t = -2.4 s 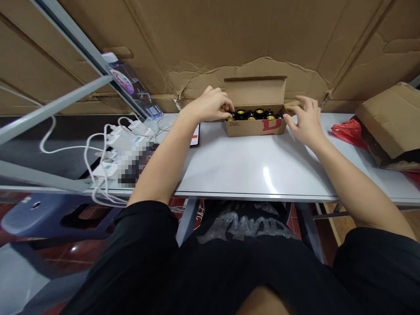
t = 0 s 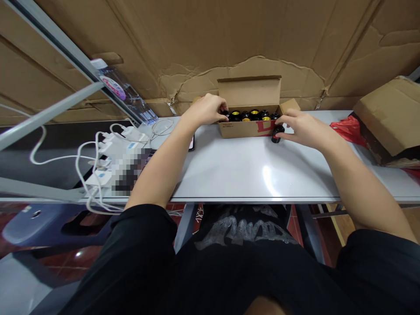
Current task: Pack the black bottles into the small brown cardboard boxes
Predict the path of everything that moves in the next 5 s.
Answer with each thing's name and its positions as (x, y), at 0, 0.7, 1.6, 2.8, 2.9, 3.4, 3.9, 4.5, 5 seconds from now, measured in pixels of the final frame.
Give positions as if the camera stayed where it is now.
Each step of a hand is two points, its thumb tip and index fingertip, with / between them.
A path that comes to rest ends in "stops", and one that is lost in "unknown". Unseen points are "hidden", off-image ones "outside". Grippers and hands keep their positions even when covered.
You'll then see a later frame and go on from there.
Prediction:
black bottle with red label: (225, 114) (225, 130) (227, 139) stops
black bottle with red label: hidden (275, 113) (280, 106) (265, 138) stops
black bottle with red label: hidden hidden hidden hidden hidden (234, 117) (227, 109) (238, 146) (238, 142)
black bottle with red label: hidden hidden hidden hidden hidden hidden hidden (275, 112) (264, 110)
left hand: (226, 121)/(225, 114) (224, 130)/(228, 123) (239, 120)/(237, 118) (238, 121)/(238, 121) (238, 122)/(237, 120) (232, 120)/(239, 122) (230, 107)/(235, 105) (238, 140)/(248, 141) (264, 119)/(266, 100)
right hand: (274, 133)/(273, 127) (271, 116)/(269, 123) (275, 114)/(273, 119) (267, 138)/(266, 144) (267, 134)/(263, 137) (268, 121)/(261, 122) (261, 124)/(262, 128) (272, 113)/(268, 116) (274, 110)/(264, 104)

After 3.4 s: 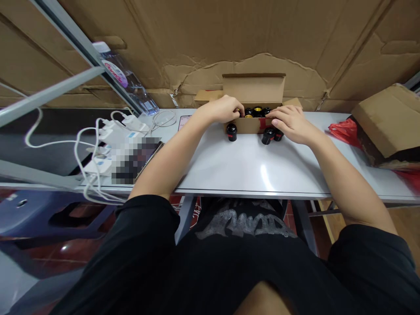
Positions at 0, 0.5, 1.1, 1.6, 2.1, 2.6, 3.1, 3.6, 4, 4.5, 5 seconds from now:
black bottle with red label: (239, 112) (233, 104) (242, 140) (240, 136) stops
black bottle with red label: hidden hidden (278, 110) (270, 106) (253, 126) (260, 134) stops
black bottle with red label: hidden hidden hidden hidden hidden hidden (242, 111) (242, 112) (271, 115) (273, 120) (254, 130)
left hand: (236, 116)/(242, 118) (235, 103)/(240, 101) (241, 136)/(250, 137) (268, 116)/(271, 98) (250, 132)/(257, 127) (256, 139)/(263, 129) (248, 115)/(243, 116) (241, 110)/(239, 109) (268, 106)/(257, 105) (265, 132)/(264, 123) (249, 139)/(256, 126)
right hand: (271, 119)/(264, 119) (264, 121)/(265, 125) (276, 111)/(271, 114) (281, 107)/(269, 101) (266, 134)/(264, 108) (264, 139)/(263, 128) (260, 140)/(252, 131) (260, 140)/(252, 133) (263, 128)/(267, 104) (263, 128)/(261, 112) (274, 114)/(262, 109)

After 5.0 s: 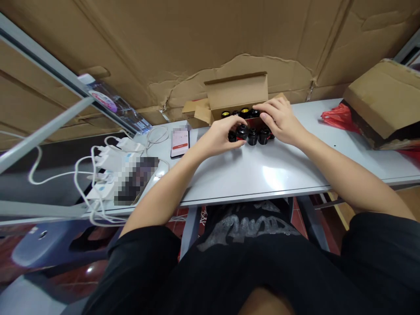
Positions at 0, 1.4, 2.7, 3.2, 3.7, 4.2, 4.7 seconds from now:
black bottle with red label: hidden (257, 105) (241, 152) (231, 145) (232, 141) (230, 144) (230, 144)
black bottle with red label: hidden (224, 113) (199, 146) (205, 151) (202, 152) stops
black bottle with red label: hidden hidden (251, 112) (251, 112) (252, 110) (242, 106) (223, 116)
left hand: (240, 141)/(244, 127) (229, 120)/(231, 113) (226, 153)/(224, 140) (220, 154)/(222, 143) (240, 149)/(240, 129) (236, 137)/(234, 117) (224, 123)/(221, 110)
right hand: (259, 112)/(249, 108) (249, 112)/(250, 103) (241, 157)/(233, 151) (235, 149)/(223, 139) (248, 108)/(249, 107) (240, 105)/(245, 106) (218, 106)/(224, 109)

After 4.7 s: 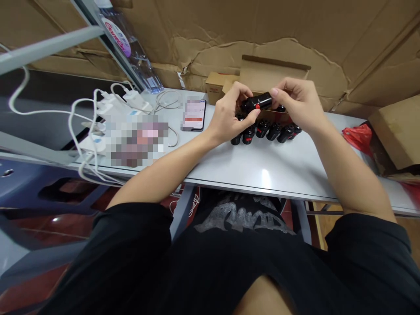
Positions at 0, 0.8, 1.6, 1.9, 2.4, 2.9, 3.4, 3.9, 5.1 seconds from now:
black bottle with red label: (257, 102) (262, 137) stops
black bottle with red label: (263, 104) (264, 106) (287, 102) (285, 129) (272, 139) stops
black bottle with red label: (275, 106) (275, 106) (275, 106) (275, 106) (275, 106) (282, 107) (283, 104) (289, 99) (289, 141)
left hand: (254, 110)/(252, 96) (258, 139)/(270, 130) (262, 144)/(275, 131) (262, 138)/(269, 125) (257, 146)/(262, 118) (264, 158)/(285, 147) (262, 151)/(278, 142) (255, 143)/(265, 119) (246, 105)/(246, 103)
right hand: (261, 89)/(257, 95) (265, 101)/(258, 106) (292, 105)/(280, 103) (284, 128)/(277, 127) (274, 146)/(265, 138) (282, 104)/(275, 101) (276, 111)/(273, 107) (282, 99)/(278, 92) (286, 143)/(288, 136)

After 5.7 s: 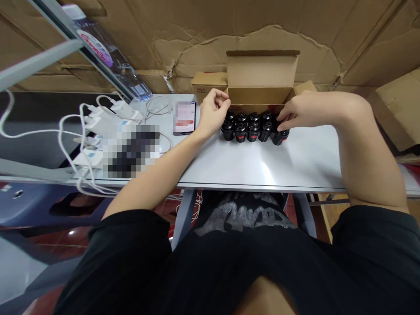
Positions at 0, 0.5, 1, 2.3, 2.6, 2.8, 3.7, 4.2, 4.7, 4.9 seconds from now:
black bottle with red label: (290, 121) (290, 121) (290, 122) (291, 123) (300, 118) (302, 102) (301, 90) (299, 88) (302, 88) (305, 85)
left hand: (230, 94)/(229, 98) (253, 131)/(250, 116) (254, 134)/(252, 119) (228, 96)/(222, 98) (228, 101)/(222, 96) (231, 102)/(223, 97) (234, 101)/(227, 97) stops

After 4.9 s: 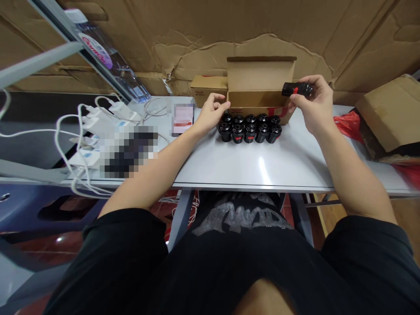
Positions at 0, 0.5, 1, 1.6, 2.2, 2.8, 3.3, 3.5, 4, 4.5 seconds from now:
black bottle with red label: (297, 89) (299, 90) (295, 92) (294, 95) (290, 95) (292, 95) (286, 98) stops
right hand: (280, 103)/(283, 66) (278, 107)/(278, 75) (284, 97)/(296, 87) (287, 96)/(293, 88) (279, 102)/(290, 89) (283, 98)/(290, 90) (276, 109)/(283, 92) (277, 105)/(283, 92) (276, 109)/(284, 95) (275, 108)/(284, 93)

